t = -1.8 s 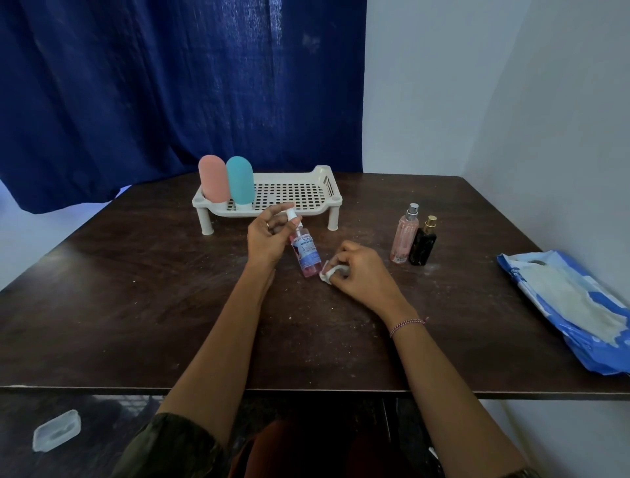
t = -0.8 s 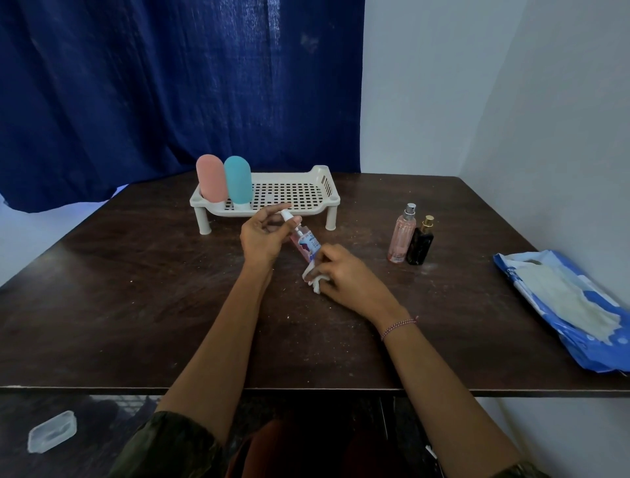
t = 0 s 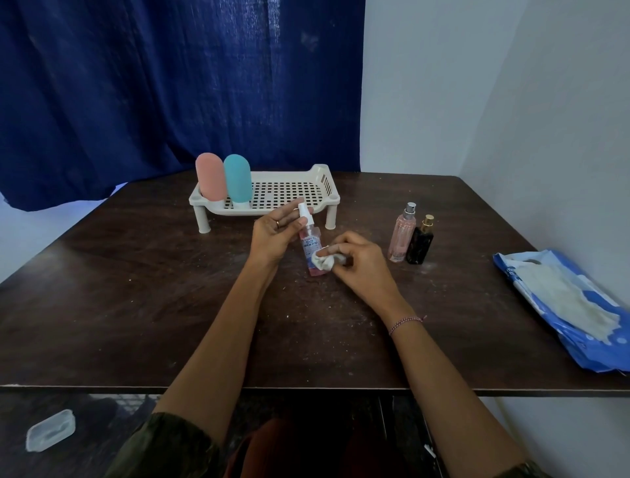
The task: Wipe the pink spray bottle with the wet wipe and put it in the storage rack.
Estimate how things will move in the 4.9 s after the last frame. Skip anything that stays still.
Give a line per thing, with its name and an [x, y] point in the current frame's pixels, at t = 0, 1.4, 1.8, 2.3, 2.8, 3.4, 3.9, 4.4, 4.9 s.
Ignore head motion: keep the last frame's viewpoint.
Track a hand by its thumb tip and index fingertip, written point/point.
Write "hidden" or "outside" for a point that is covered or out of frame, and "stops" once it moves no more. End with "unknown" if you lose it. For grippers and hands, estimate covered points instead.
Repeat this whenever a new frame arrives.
pink spray bottle with white nozzle: [311, 243] [311, 243] [312, 242] [312, 232] [306, 220] [303, 217] [306, 220] [327, 241] [318, 230]
crumpled white wet wipe: [324, 260] [314, 254] [316, 264] [330, 238] [325, 238] [321, 237] [315, 245] [336, 230] [335, 238]
left hand: [306, 224]/[300, 201] [317, 230]/[318, 200] [316, 235]/[317, 222] [303, 218]/[312, 218] [297, 212]/[304, 209] [292, 208]/[297, 203] [295, 210]/[306, 203] [327, 232]/[340, 220] [319, 228]/[319, 205]
right hand: [327, 261]/[320, 250] [323, 258]/[316, 244] [324, 265]/[315, 253] [331, 246]/[331, 228] [330, 246]/[328, 226] [330, 247]/[325, 224] [327, 250]/[319, 232] [343, 237]/[344, 217] [338, 237]/[336, 231]

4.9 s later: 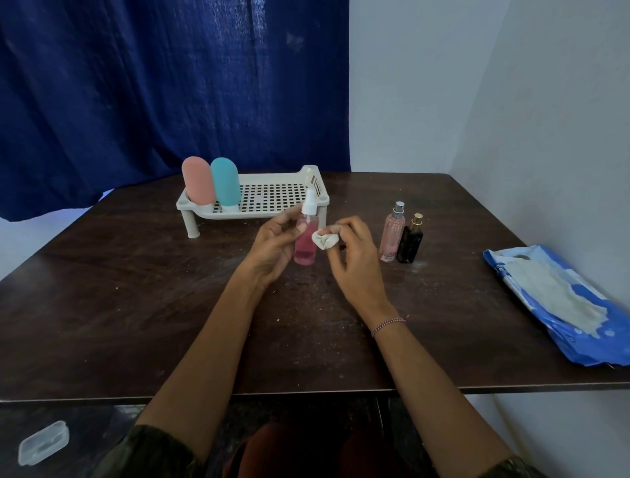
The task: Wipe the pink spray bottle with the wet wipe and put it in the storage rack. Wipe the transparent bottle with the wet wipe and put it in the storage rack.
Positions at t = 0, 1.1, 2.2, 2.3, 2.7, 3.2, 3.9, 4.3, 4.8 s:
pink spray bottle with white nozzle: [307, 232] [292, 215] [254, 184] stops
crumpled white wet wipe: [325, 239] [311, 274] stops
transparent pinkish bottle with silver cap: [392, 234] [392, 234] [392, 234] [392, 234] [392, 234] [392, 234] [383, 231] [385, 228] [352, 212]
left hand: [308, 230]/[308, 206] [294, 217]/[277, 189] [260, 211]/[247, 189] [260, 211]/[250, 191] [256, 212]/[248, 194] [283, 217]/[276, 200] [372, 225]/[379, 208] [382, 227]/[386, 220] [356, 214]/[354, 198]
right hand: [327, 239]/[325, 232] [285, 231]/[301, 210] [257, 196]/[261, 186] [256, 194]/[260, 185] [256, 200]/[261, 187] [295, 210]/[295, 188] [390, 207]/[382, 198] [390, 212]/[385, 192] [365, 195]/[369, 187]

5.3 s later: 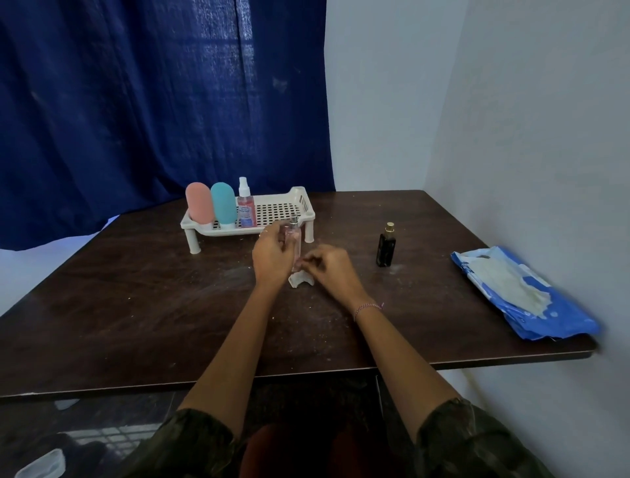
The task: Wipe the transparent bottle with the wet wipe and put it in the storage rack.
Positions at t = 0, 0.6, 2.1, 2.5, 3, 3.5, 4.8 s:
crumpled white wet wipe: [301, 278] [314, 250] [312, 230] [307, 233] [311, 225] [309, 235] [301, 246]
transparent pinkish bottle with silver cap: [292, 244] [294, 253] [310, 263] [310, 263] [306, 259] stops
left hand: [293, 234]/[286, 221] [287, 242]/[282, 226] [313, 254]/[307, 233] [314, 255]/[307, 236] [307, 251]/[295, 233] [302, 249]/[295, 229] [293, 239]/[295, 230]
right hand: [299, 267]/[300, 262] [313, 249]/[314, 243] [305, 235]/[304, 222] [302, 224]/[306, 217] [316, 227]/[308, 218] [311, 240]/[310, 222] [311, 253]/[303, 241]

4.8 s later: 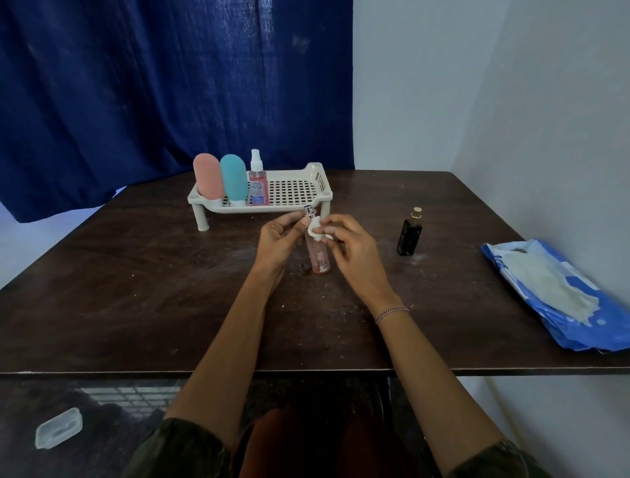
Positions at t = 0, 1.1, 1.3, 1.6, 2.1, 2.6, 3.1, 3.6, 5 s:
crumpled white wet wipe: [317, 230] [310, 239] [309, 234] [313, 238] [310, 238] [306, 247] [310, 253] [313, 260] [307, 254]
transparent pinkish bottle with silver cap: [316, 243] [311, 242] [312, 243] [312, 242] [308, 241] stops
left hand: [308, 222]/[311, 212] [300, 219]/[298, 208] [303, 218]/[301, 207] [301, 218]/[300, 207] [297, 217]/[298, 206] [294, 219]/[295, 207] [294, 221]/[295, 210] [294, 219]/[294, 214] [295, 219]/[299, 201]
right hand: [327, 238]/[320, 224] [319, 251]/[313, 236] [318, 250]/[313, 232] [320, 249]/[316, 234] [317, 250]/[314, 238] [314, 262]/[309, 249] stops

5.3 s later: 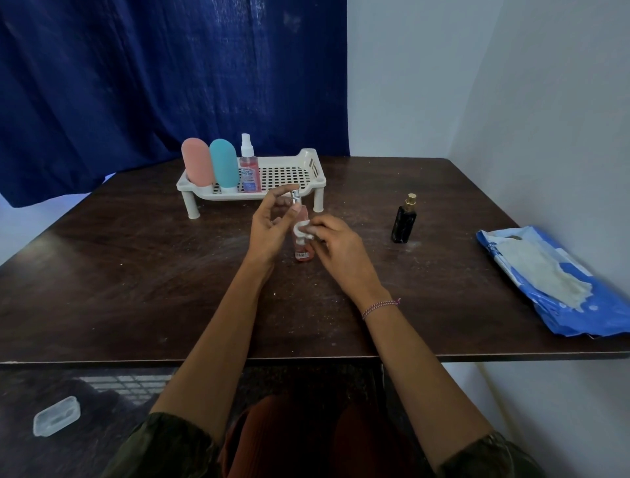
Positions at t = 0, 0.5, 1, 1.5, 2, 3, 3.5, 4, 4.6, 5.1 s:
crumpled white wet wipe: [301, 231] [299, 242] [296, 216] [309, 222] [308, 219] [301, 227] [308, 247] [298, 245] [303, 245] [297, 224]
left hand: [299, 207]/[296, 188] [288, 202]/[284, 191] [296, 208]/[294, 190] [301, 208]/[304, 193] [300, 207]/[304, 193] [292, 203]/[286, 193] [282, 204]/[276, 192] [295, 208]/[283, 191] stops
right hand: [312, 240]/[305, 226] [312, 250]/[302, 238] [313, 238]/[303, 210] [318, 227]/[314, 208] [317, 225]/[313, 209] [310, 233]/[306, 223] [317, 247]/[308, 236] [305, 246]/[298, 236] [308, 243]/[305, 233] [301, 242]/[301, 226]

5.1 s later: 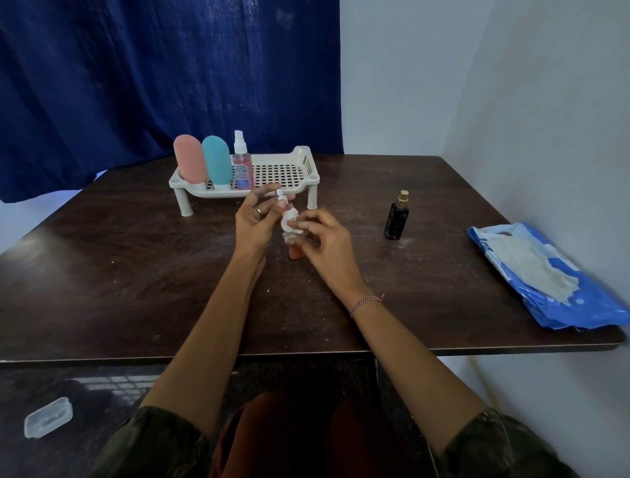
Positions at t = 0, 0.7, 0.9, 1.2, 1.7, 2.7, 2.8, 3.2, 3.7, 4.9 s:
crumpled white wet wipe: [290, 222] [296, 230] [309, 220] [293, 210] [311, 216] [312, 217] [313, 218] [309, 224] stops
transparent pinkish bottle with silver cap: [290, 227] [295, 223] [300, 226] [299, 227] [307, 226] [304, 224] [304, 224] [300, 221] [295, 220] [285, 212]
left hand: [285, 204]/[279, 188] [286, 206]/[282, 188] [292, 205]/[291, 183] [295, 205]/[298, 181] [294, 207]/[298, 187] [302, 218]/[304, 196] [305, 219]/[304, 195] [294, 215]/[295, 192] [286, 207]/[295, 196] [276, 205]/[287, 205]
right hand: [294, 239]/[294, 223] [305, 236]/[300, 228] [314, 222]/[311, 212] [306, 227]/[298, 206] [317, 217]/[316, 203] [319, 219]/[317, 207] [320, 217]/[318, 206] [311, 225]/[311, 212] stops

